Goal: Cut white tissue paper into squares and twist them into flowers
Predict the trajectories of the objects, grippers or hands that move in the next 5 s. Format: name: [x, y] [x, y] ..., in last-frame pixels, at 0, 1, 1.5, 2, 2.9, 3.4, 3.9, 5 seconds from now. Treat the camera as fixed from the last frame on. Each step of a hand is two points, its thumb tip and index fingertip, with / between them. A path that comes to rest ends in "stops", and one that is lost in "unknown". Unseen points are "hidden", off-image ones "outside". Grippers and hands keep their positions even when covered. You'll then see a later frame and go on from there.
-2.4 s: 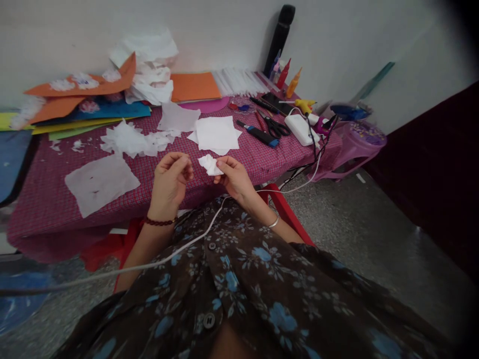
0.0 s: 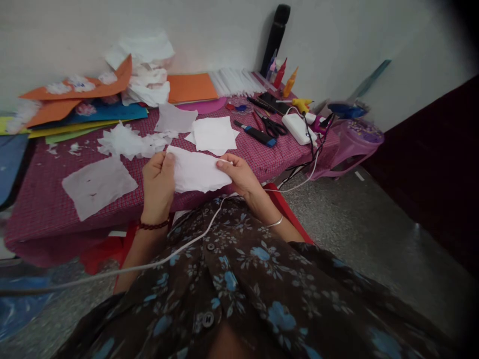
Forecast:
white tissue paper sheet: [197, 171] [187, 174] [196, 176] [201, 177] [195, 180] [192, 176] [198, 172] [192, 141]
left hand: [170, 154]/[175, 165] [162, 151]/[160, 174] [171, 154]/[170, 175] [182, 158]/[180, 176] [155, 155]/[158, 180] [144, 152]/[154, 174] [170, 158]/[176, 162] [203, 173]/[208, 170]
right hand: [215, 161]/[220, 166] [211, 166]/[217, 170] [221, 152]/[223, 163] [209, 164]/[210, 166] [219, 171]/[221, 176] [220, 163]/[216, 166] [225, 159]/[225, 169] [213, 156]/[204, 157]

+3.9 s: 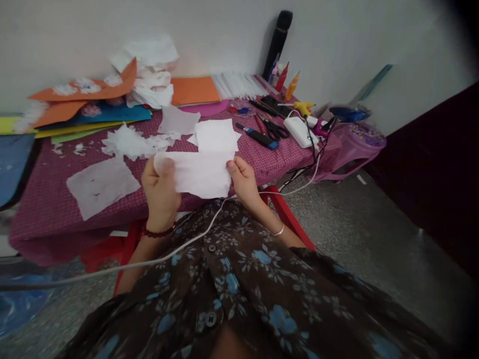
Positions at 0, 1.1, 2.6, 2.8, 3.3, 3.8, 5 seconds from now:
white tissue paper sheet: [199, 174] [194, 143] [197, 160] [190, 163] [189, 162] [199, 153] [200, 153]
left hand: [172, 159]/[178, 163] [204, 174]/[210, 171] [210, 180]/[211, 183] [212, 181]/[215, 179] [216, 180]/[213, 178] [210, 179]/[212, 178] [216, 180]/[213, 183]
right hand: [227, 161]/[226, 171] [215, 157]/[206, 159] [217, 172]/[218, 173] [214, 175]/[216, 174] [214, 175]/[216, 173] [213, 176]/[216, 174] [214, 179]/[216, 178]

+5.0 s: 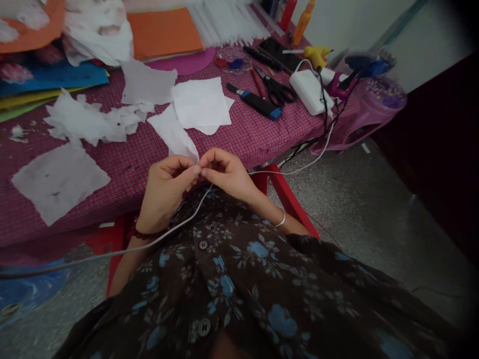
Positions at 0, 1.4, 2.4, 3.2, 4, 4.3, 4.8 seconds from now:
white tissue paper sheet: [174, 134] [192, 145] [196, 146] [194, 149] [211, 144] [203, 129] [201, 138]
left hand: [202, 169]/[198, 173] [203, 174]/[201, 177] [206, 178]/[206, 182] [216, 180]/[215, 181] [217, 126]/[225, 119] [215, 113]/[210, 119] [198, 122]/[185, 124]
right hand: [198, 169]/[202, 167] [203, 175]/[205, 176] [210, 178]/[210, 179] [205, 163]/[212, 173] [225, 123]/[229, 122] [267, 64]/[262, 73] [269, 73]/[273, 71]

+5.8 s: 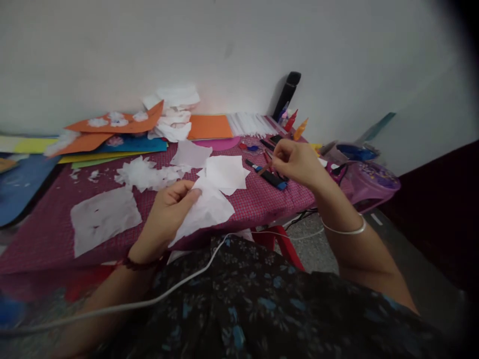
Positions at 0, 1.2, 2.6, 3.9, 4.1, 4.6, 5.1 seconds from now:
white tissue paper sheet: [205, 207] [205, 250] [210, 251] [212, 254] stops
flat wooden craft stick: [271, 155] [261, 210] [267, 223] [265, 221] [269, 219] [271, 219] [267, 220]
left hand: [203, 190]/[203, 193] [210, 224]/[212, 218] [216, 229]/[218, 229] [218, 229]/[221, 222] [209, 220]/[219, 222] [220, 232]/[215, 232] [220, 231]/[216, 231]
right hand: [276, 160]/[275, 161] [258, 209]/[243, 204] [259, 226]/[247, 221] [257, 222]/[246, 219] [263, 220]/[251, 217] stops

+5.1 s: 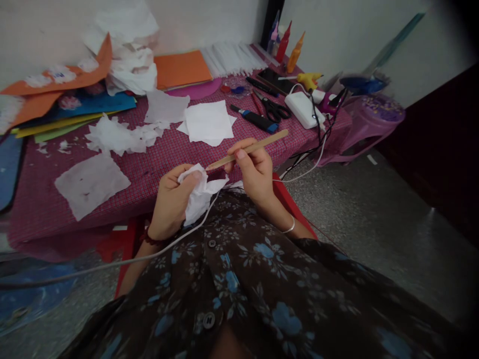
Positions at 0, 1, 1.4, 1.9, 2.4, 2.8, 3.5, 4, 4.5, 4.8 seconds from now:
white tissue paper sheet: [200, 193] [201, 193] [199, 191] [200, 190] [211, 179] [204, 180] [210, 181] [208, 177] [192, 168] [198, 151]
flat wooden craft stick: [247, 151] [248, 157] [245, 156] [248, 151] [248, 154] [250, 151] [210, 145] [231, 134] [228, 134] [217, 142]
left hand: [202, 173]/[200, 176] [203, 173]/[202, 176] [206, 174]/[195, 173] [202, 171]/[193, 163] [207, 172]/[209, 175] [192, 168]/[196, 175] [203, 174]/[202, 183] [199, 173]/[196, 177] [168, 166]/[173, 182] [204, 183]/[203, 191]
right hand: [241, 149]/[230, 153] [225, 162]/[219, 163] [218, 164]/[206, 169] [225, 155]/[213, 159] [221, 158]/[211, 161] [224, 154]/[215, 157] [203, 169]/[211, 164] [212, 157]/[222, 162] [213, 157]/[222, 162] [222, 153]/[219, 160]

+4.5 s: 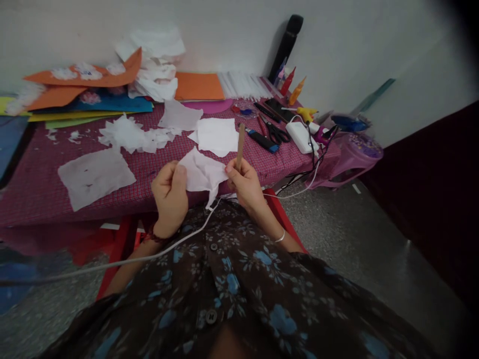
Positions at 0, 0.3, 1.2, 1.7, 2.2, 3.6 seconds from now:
white tissue paper sheet: [204, 174] [211, 159] [215, 189] [218, 187] [216, 178] [193, 158]
flat wooden craft stick: [240, 149] [229, 154] [222, 160] [222, 157] [236, 152] [270, 145]
left hand: [184, 168]/[184, 184] [212, 188]/[210, 195] [207, 173]/[206, 175] [211, 179]/[200, 193] [219, 176]/[213, 169] [157, 149]/[156, 157]
right hand: [224, 166]/[230, 171] [234, 164]/[227, 169] [219, 178]/[230, 180] [218, 178]/[225, 174] [225, 167]/[232, 172] [252, 150]/[258, 159]

